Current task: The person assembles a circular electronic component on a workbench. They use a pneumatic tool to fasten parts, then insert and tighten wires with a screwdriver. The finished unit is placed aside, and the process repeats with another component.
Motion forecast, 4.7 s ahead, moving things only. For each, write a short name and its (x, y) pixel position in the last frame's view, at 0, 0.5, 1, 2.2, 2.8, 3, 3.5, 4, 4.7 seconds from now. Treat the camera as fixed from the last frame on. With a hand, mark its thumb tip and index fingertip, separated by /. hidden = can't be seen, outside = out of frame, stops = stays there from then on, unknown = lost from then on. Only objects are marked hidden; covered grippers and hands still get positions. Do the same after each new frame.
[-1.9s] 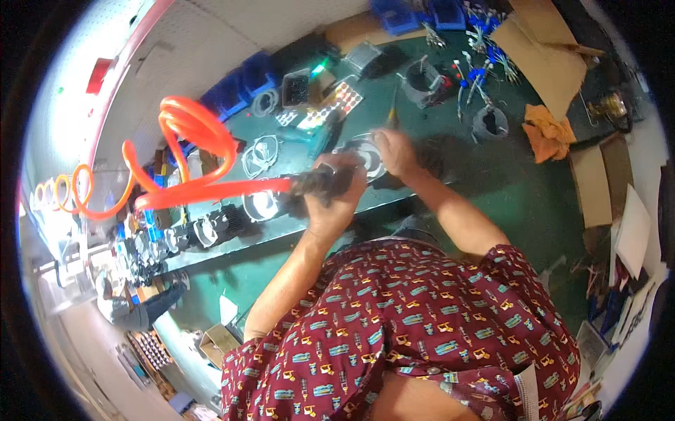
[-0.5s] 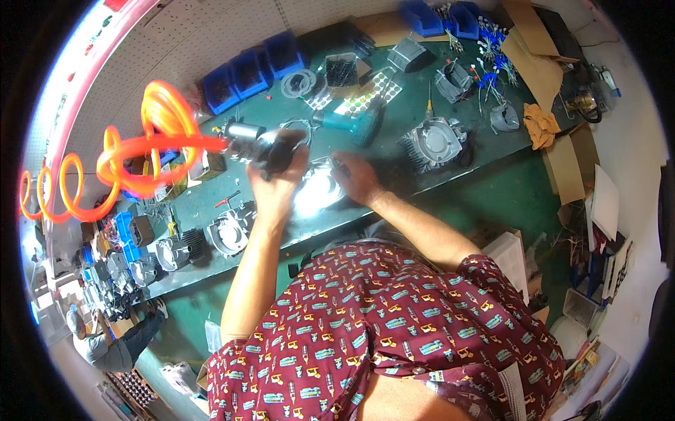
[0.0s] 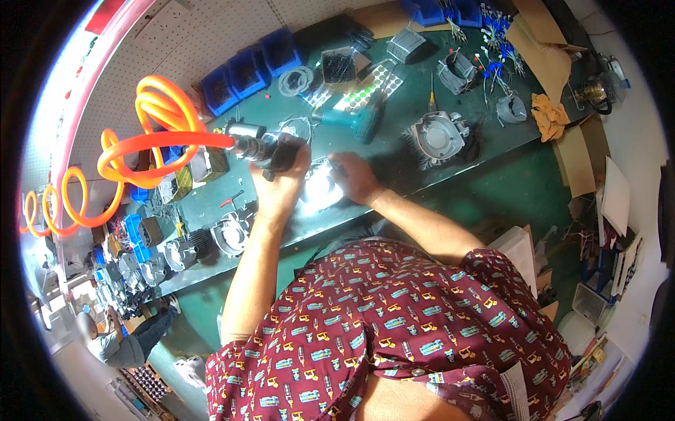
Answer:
pneumatic screwdriver with orange coiled hose: (270, 153) (242, 199) (259, 239) (290, 243) (282, 232) (267, 233) (271, 225) (283, 211) (301, 192)
left hand: (305, 152)/(297, 140) (283, 174)/(270, 160) (298, 215)/(280, 209) (321, 216)/(311, 212) (318, 211)/(307, 203) (310, 210)/(294, 202) (314, 203)/(294, 193) (326, 194)/(313, 180) (337, 180)/(327, 173)

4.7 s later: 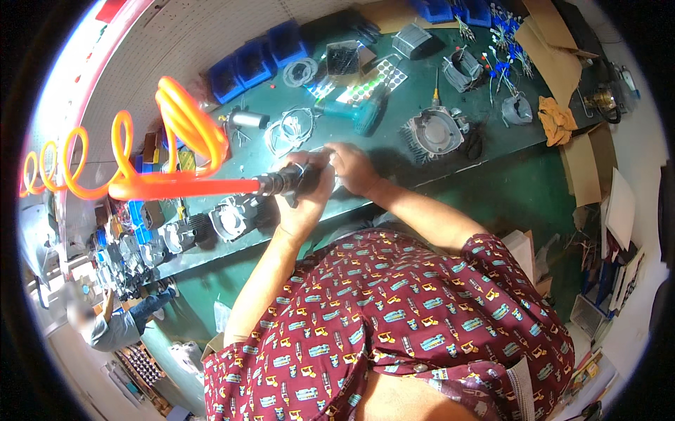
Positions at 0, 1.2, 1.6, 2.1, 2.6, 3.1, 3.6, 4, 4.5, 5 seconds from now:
pneumatic screwdriver with orange coiled hose: (294, 179) (304, 153) (247, 184) (226, 210) (232, 207) (248, 188) (257, 180) (161, 245) (168, 241) (185, 249)
left hand: (331, 168)/(321, 161) (335, 160)/(327, 153) (291, 170)/(281, 154) (256, 187)/(241, 182) (266, 187)/(249, 178) (279, 172)/(270, 165) (282, 169)/(274, 165) (182, 223)/(172, 218) (182, 221)/(172, 219) (200, 228)/(189, 228)
right hand: (334, 158)/(329, 145) (336, 149)/(330, 141) (336, 150)/(331, 140) (336, 152)/(332, 142) (339, 151)/(334, 142) (338, 156)/(332, 145) (339, 152)/(335, 143) (336, 154)/(339, 133) (250, 203)/(251, 183) (255, 201)/(253, 182)

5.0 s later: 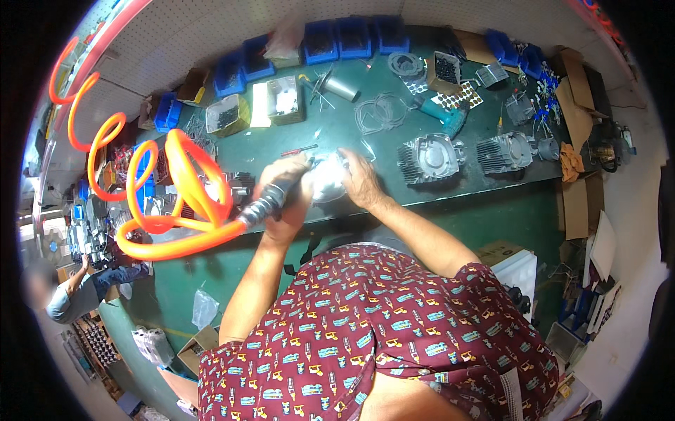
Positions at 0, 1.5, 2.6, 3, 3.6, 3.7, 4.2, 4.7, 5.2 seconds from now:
pneumatic screwdriver with orange coiled hose: (273, 198) (262, 231) (278, 218) (281, 216) (242, 224) (243, 224) (245, 218) (254, 188) (258, 201)
left hand: (308, 175)/(297, 169) (300, 208)/(283, 201) (319, 200)/(309, 196) (319, 200)/(308, 195) (274, 197)/(260, 190) (275, 198)/(260, 191) (281, 194)/(269, 184) (294, 175)/(282, 172) (291, 182)/(279, 172)

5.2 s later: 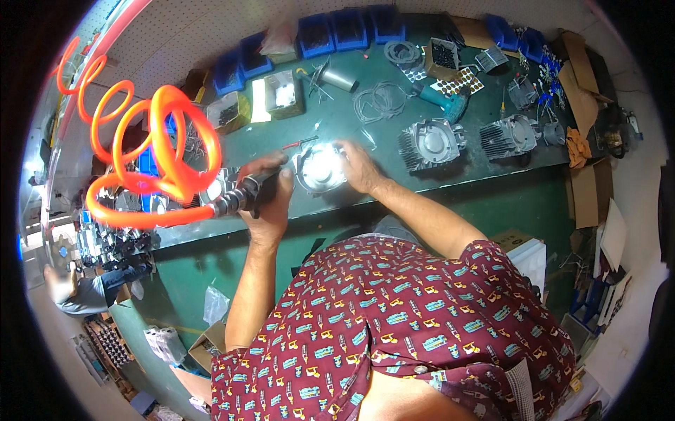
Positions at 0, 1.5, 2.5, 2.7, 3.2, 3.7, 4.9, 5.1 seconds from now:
pneumatic screwdriver with orange coiled hose: (254, 192) (325, 159) (147, 210) (156, 201) (155, 201) (174, 161) (161, 231) (168, 224)
left hand: (286, 172)/(274, 162) (359, 158)/(350, 150) (168, 188)/(156, 184) (173, 182)/(163, 178) (174, 181)/(163, 178) (196, 162)/(188, 156) (180, 215)/(170, 209) (188, 211)/(179, 204)
right hand: (337, 158)/(336, 142) (335, 160)/(331, 147) (261, 187)/(265, 158) (243, 188)/(251, 161) (244, 189)/(251, 164) (243, 193)/(249, 168) unknown

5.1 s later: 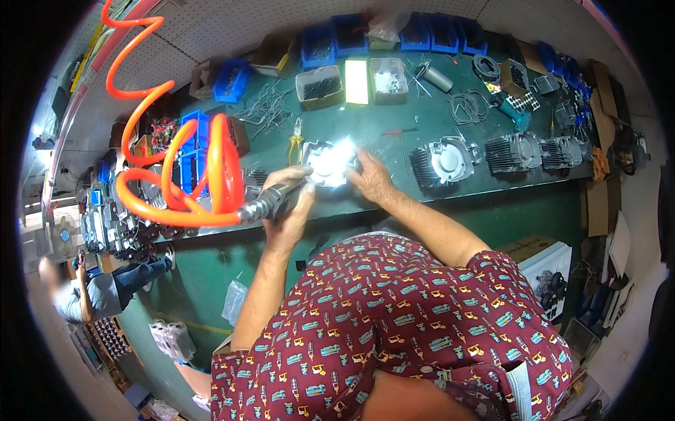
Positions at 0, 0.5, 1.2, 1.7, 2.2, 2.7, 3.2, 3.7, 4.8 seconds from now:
pneumatic screwdriver with orange coiled hose: (276, 200) (275, 184) (285, 192) (284, 198) (312, 173) (301, 182) (235, 191) (231, 184) (265, 157)
left hand: (311, 185)/(300, 174) (313, 176)/(302, 169) (324, 176)/(308, 165) (320, 180)/(307, 170) (343, 166)/(333, 159) (341, 170)/(330, 160) (272, 168)/(257, 159) (266, 166)/(252, 156) (303, 154)/(294, 143)

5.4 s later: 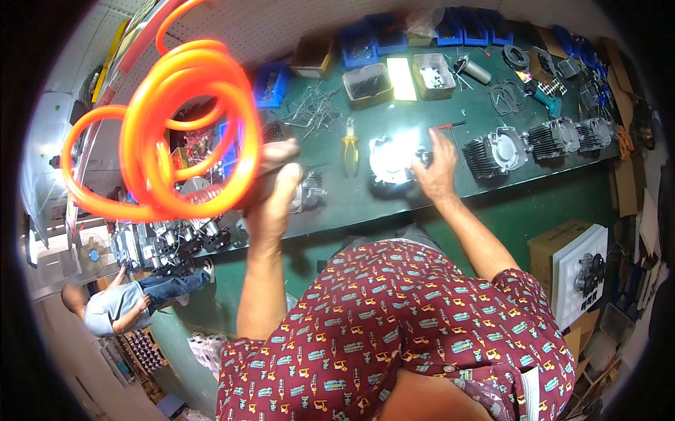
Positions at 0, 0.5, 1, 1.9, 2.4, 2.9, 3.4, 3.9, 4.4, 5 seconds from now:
pneumatic screwdriver with orange coiled hose: (256, 189) (224, 197) (233, 174) (232, 183) (218, 232) (235, 214) (227, 215) (210, 215) (222, 182) (223, 195)
finned silver motor housing: (306, 191) (288, 190) (290, 191) (291, 191) (287, 190) (290, 190) stops
left hand: (296, 169)/(281, 152) (243, 180)/(233, 173) (262, 170)/(257, 158) (262, 177)/(253, 166) (243, 216)/(232, 208) (264, 208)/(253, 200) (257, 210)/(248, 200) (235, 198)/(221, 192) (250, 182)/(241, 172) (246, 186)/(238, 178)
right hand: (413, 158)/(428, 131) (307, 198)/(316, 167) (312, 195)/(317, 168) (309, 196)/(315, 169) (310, 196)/(317, 169) (311, 195)/(316, 168) (310, 193)/(316, 167) (312, 193)/(317, 167) stops

